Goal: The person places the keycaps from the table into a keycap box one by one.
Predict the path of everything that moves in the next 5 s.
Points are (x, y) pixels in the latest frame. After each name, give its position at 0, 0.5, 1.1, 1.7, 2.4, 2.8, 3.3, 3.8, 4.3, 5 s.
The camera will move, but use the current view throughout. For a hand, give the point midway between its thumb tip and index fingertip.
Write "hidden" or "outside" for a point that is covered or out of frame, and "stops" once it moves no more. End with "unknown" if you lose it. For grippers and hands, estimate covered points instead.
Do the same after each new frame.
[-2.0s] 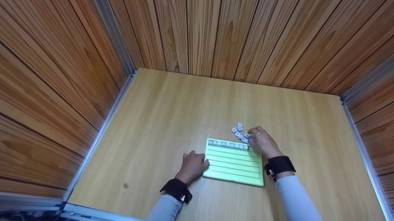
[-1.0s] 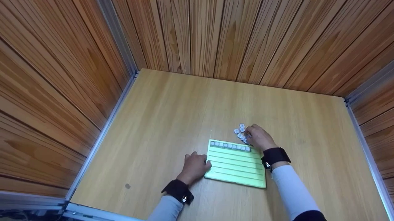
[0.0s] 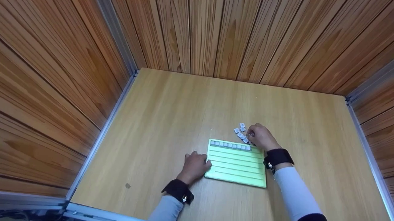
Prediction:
small white keycap: (251, 134) (250, 133) (250, 134) (249, 136) (248, 138) (252, 140) (253, 146) stops
right hand: (251, 137) (250, 134) (250, 136) (250, 136) (249, 139) (254, 141) (254, 148) (255, 151) (255, 150) (257, 145)

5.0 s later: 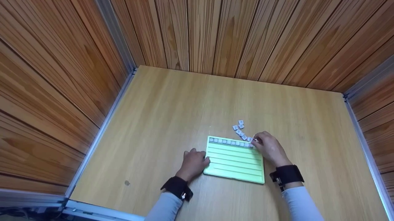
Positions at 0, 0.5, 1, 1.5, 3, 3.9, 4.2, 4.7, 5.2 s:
small white keycap: hidden (255, 137) (255, 137) (255, 137) (260, 139) (260, 143) (257, 145) stops
right hand: (256, 142) (262, 136) (257, 136) (255, 138) (262, 139) (261, 143) (259, 146) stops

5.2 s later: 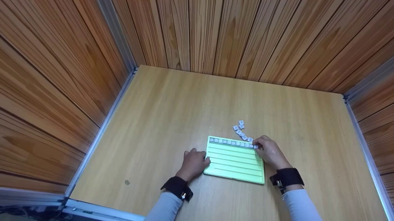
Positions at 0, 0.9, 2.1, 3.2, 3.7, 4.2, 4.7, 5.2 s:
small white keycap: hidden hidden (259, 140) (260, 134) (260, 129) (248, 134) (233, 140) (218, 142)
right hand: (258, 148) (256, 147) (261, 141) (260, 134) (261, 129) (250, 134) (235, 141) (221, 144)

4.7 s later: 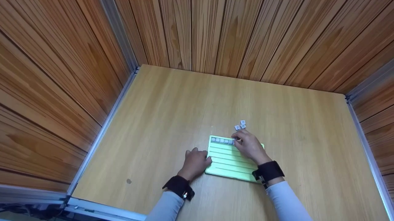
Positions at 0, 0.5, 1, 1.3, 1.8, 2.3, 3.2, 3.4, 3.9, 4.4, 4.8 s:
small white keycap: (235, 140) (220, 142) (213, 144) stops
right hand: (236, 140) (222, 143) (217, 145) (216, 145) (215, 144) (226, 139) (252, 139) (253, 139) (252, 139) (254, 138) (258, 137)

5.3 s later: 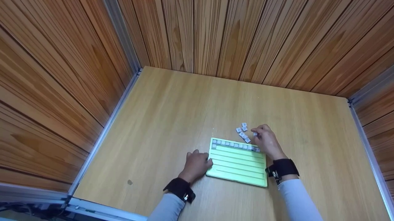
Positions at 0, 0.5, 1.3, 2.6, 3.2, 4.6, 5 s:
small white keycap: (255, 134) (249, 135) hidden (218, 146) stops

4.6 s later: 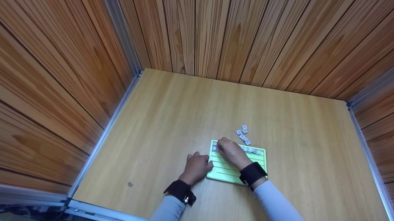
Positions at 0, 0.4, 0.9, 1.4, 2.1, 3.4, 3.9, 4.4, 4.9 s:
small white keycap: (244, 139) (244, 139) (244, 139) (244, 139) (245, 138) (243, 138) (233, 146) (225, 149) (223, 150)
right hand: (223, 150) (229, 146) (239, 140) (246, 140) (247, 140) (244, 140) (235, 146) (226, 149) (225, 150)

